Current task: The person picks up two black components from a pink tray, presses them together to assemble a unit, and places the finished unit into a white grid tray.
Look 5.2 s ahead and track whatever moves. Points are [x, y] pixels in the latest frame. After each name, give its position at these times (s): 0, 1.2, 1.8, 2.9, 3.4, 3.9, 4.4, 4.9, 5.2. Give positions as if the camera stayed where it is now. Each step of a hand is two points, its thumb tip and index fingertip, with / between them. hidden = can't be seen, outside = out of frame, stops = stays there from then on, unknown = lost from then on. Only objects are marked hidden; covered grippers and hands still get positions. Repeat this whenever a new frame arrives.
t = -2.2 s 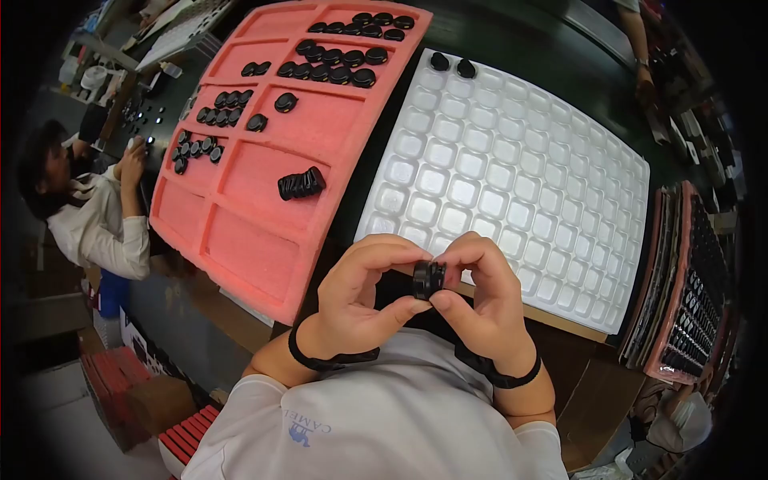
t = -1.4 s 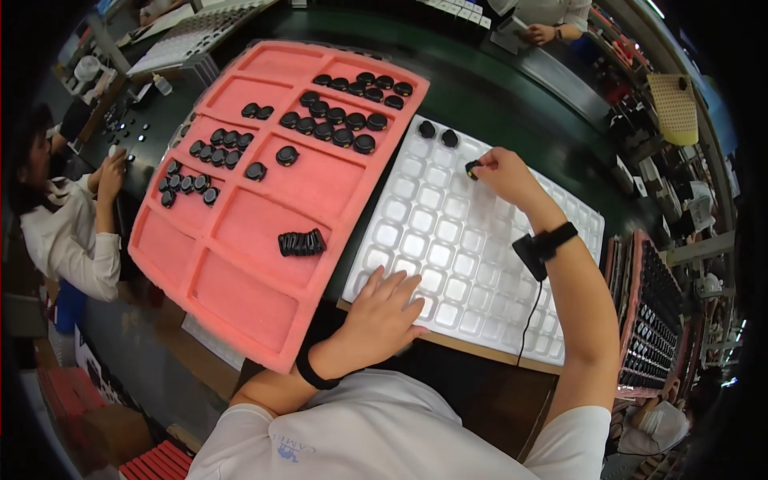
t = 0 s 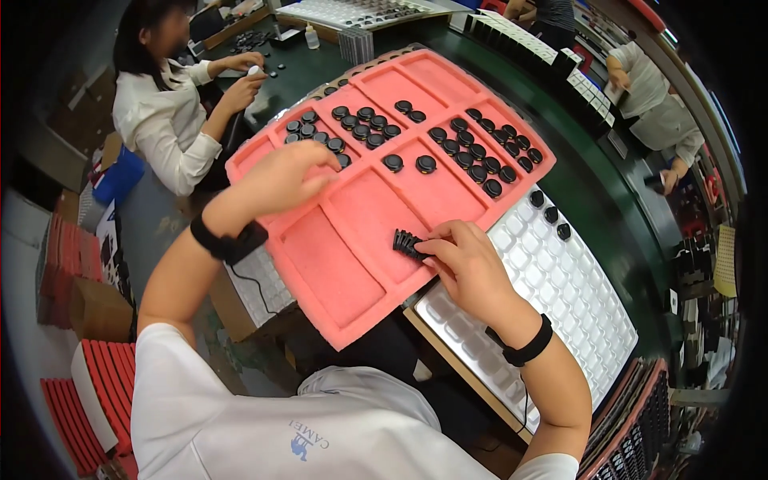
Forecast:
black round housing: [343, 160] [441, 339] [461, 371] [465, 368] [470, 374] [471, 383] [469, 381] [470, 370] [506, 343]
black cap with white logo: hidden [487, 354] [493, 380] [509, 378] [481, 377] [484, 384] [494, 383] [480, 373] [515, 344]
left hand: [328, 184]/[331, 171] [435, 353]/[456, 317] [452, 392]/[472, 352] [452, 386]/[471, 352] [456, 389]/[476, 360] [457, 395]/[478, 367] [456, 397]/[478, 366] [460, 393]/[476, 354] [472, 376]/[486, 340]
right hand: [435, 262]/[425, 248] [511, 347]/[482, 334] [513, 377]/[490, 361] [525, 375]/[505, 361] [495, 378]/[490, 354] [499, 383]/[500, 366] [496, 381]/[497, 355] [470, 383]/[487, 366] [511, 354]/[522, 338]

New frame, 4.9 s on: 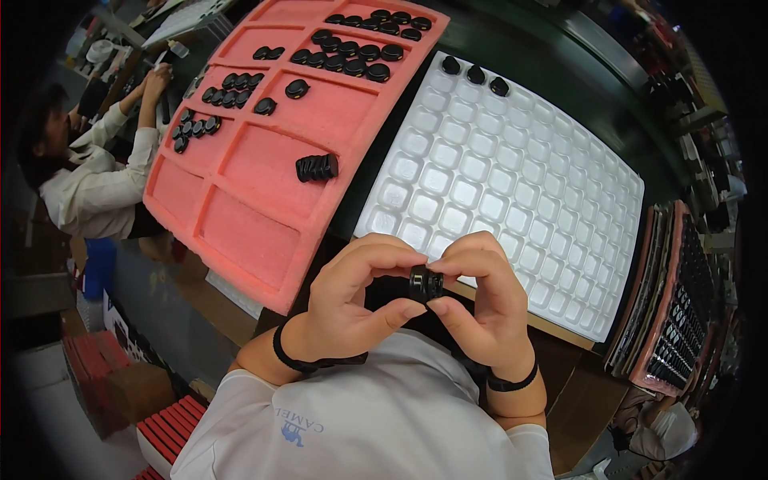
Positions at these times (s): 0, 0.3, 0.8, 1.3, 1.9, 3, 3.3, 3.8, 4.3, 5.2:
black round housing: [419, 283] [462, 232] [528, 102] [525, 101] stops
black cap with white logo: [434, 283] [473, 230] [532, 99] hidden hidden hidden hidden hidden hidden hidden
left hand: [420, 316]/[418, 260] [444, 287]/[441, 238] [443, 290]/[444, 257] [445, 289]/[447, 255] [332, 371]/[356, 323] unknown
right hand: [427, 300]/[438, 271] [475, 244]/[478, 218] [526, 103]/[535, 100] [496, 94]/[501, 77] [340, 188]/[325, 161] [336, 193]/[315, 163] [334, 196]/[316, 164] [329, 196]/[312, 165] [328, 197]/[313, 166] [321, 185]/[318, 154]

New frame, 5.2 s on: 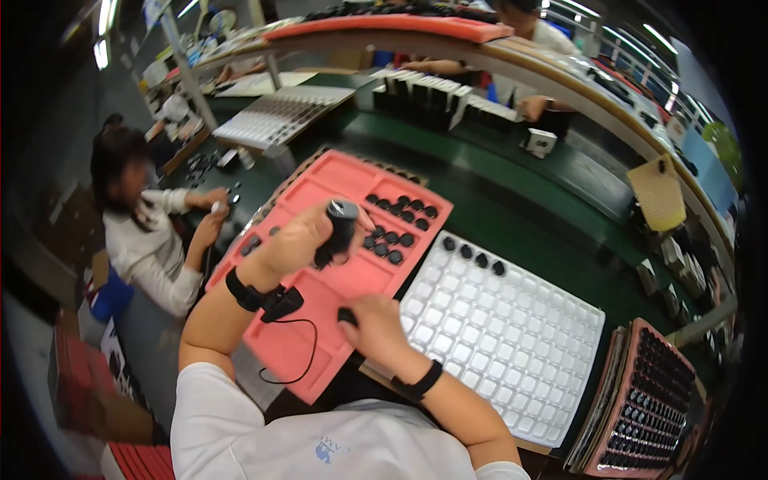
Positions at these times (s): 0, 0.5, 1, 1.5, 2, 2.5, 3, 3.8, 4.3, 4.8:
black round housing: [316, 263] [316, 263] [316, 263] [316, 263] [316, 263] [316, 263] [316, 263] [300, 273] [400, 386] [411, 408]
black cap with white logo: hidden hidden hidden hidden [381, 320] [395, 323] [410, 329] [464, 370] [453, 395] [437, 414]
stack of black caps: [348, 317] [369, 317] [372, 321] [374, 322] [374, 323] [369, 320] [362, 316] stops
long stack of black caps: [337, 230] [318, 308] [329, 316] [343, 318] [337, 316] [331, 314] stops
left hand: [324, 215]/[369, 222] [311, 311]/[331, 309] [332, 332]/[332, 310] [340, 330]/[342, 303] [353, 335]/[365, 317] [353, 335]/[369, 316] [309, 259]/[313, 249] [301, 279]/[299, 265] [399, 395]/[407, 375] [409, 422]/[417, 395]
right hand: [348, 326]/[350, 306] [370, 326]/[362, 308] [359, 331]/[358, 308] [374, 335]/[375, 308] [382, 333]/[385, 311] [400, 319]/[392, 313] [423, 323]/[402, 322] [482, 357]/[459, 362] [468, 374]/[447, 384] [446, 405]/[436, 400]

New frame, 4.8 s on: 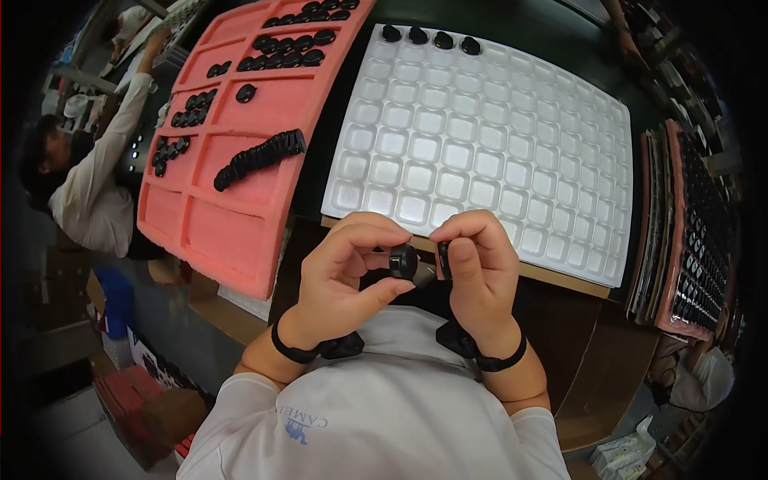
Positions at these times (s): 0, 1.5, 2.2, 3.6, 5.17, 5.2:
black round housing: [403, 260] [402, 284] [405, 281] [482, 123] [495, 53] [495, 53]
black cap with white logo: [444, 259] [412, 280] [434, 269] [489, 119] hidden hidden
left hand: [404, 286]/[400, 234] [405, 308]/[397, 262] [408, 301]/[403, 255] [438, 253]/[440, 209] [429, 266]/[432, 228] [424, 275]/[427, 236]
right hand: [456, 238]/[435, 235] [418, 264]/[414, 239] [424, 258]/[415, 237] [494, 129]/[494, 117] [341, 102]/[323, 82] [336, 113]/[316, 92]

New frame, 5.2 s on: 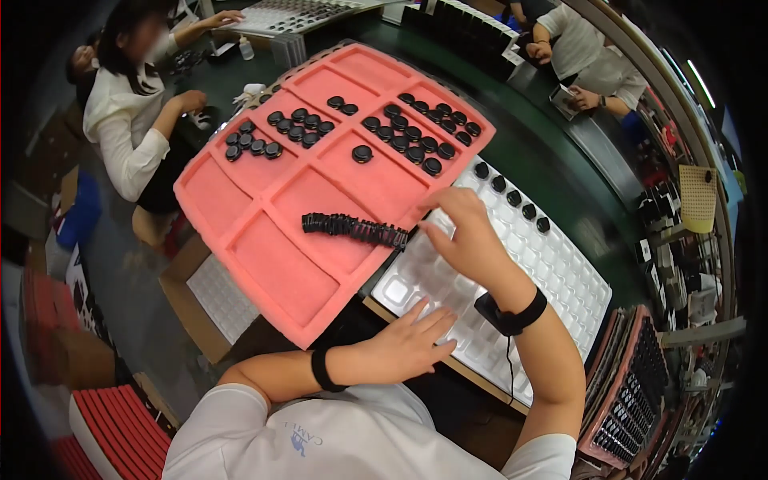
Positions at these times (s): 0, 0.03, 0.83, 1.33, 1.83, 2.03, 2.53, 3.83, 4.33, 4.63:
black round housing: [362, 154] [362, 154] [359, 152] [355, 212] [420, 341] [431, 353] [439, 368] [444, 366] [439, 362] [440, 357]
black cap with white logo: hidden hidden [402, 242] [428, 248] [454, 341] [450, 355] [440, 363] [445, 365] [455, 360] [438, 357]
left hand: [430, 365]/[447, 340] [427, 371]/[444, 345] [359, 152]/[356, 143] [360, 226]/[372, 198] [415, 357]/[422, 318] [425, 375]/[430, 333] [429, 389]/[438, 348] [429, 380]/[438, 348] [424, 381]/[432, 344] [425, 379]/[432, 339]
right hand: [436, 219]/[434, 197] [429, 227]/[427, 203] [409, 254]/[405, 233] [439, 244]/[426, 236] [469, 336]/[451, 324] [458, 350]/[449, 335] [436, 362]/[444, 346] [450, 359]/[454, 342] [453, 357]/[452, 337] [433, 371]/[443, 344]

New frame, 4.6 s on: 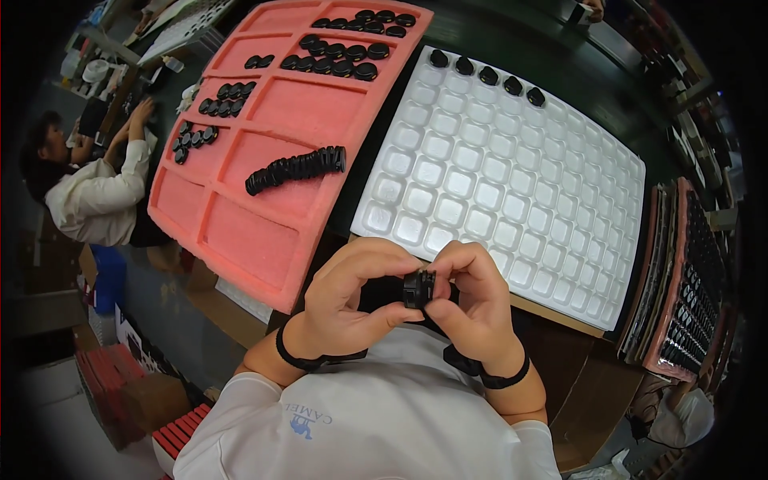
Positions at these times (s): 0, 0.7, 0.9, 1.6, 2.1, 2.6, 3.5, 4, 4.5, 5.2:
black round housing: [413, 289] [526, 173] [555, 124] [555, 107] stops
black cap with white logo: [427, 287] [532, 169] [560, 122] hidden hidden hidden hidden hidden hidden hidden
black round housing: [181, 155] [181, 155] [181, 155] [181, 155] [181, 155] [184, 153] [391, 272] [410, 284] [405, 274] [433, 290]
black cap with white logo: hidden hidden hidden hidden [349, 158] [374, 138] [407, 266] [425, 276] [459, 272] [444, 286]
left hand: [418, 318]/[410, 265] [447, 283]/[448, 248] [444, 283]/[444, 254] [362, 355]/[376, 319] [170, 155]/[168, 154] [187, 155]/[177, 157] [386, 293]/[386, 251] [410, 301]/[407, 260] [407, 298]/[405, 251] [428, 306]/[426, 264]
right hand: [426, 306]/[431, 269] [536, 177]/[536, 168] [554, 127]/[559, 124] [442, 127]/[437, 98] [357, 173]/[340, 156] [378, 138]/[363, 131] [401, 286]/[401, 252] [428, 277]/[420, 254] [468, 265]/[448, 246] [451, 279]/[447, 252]

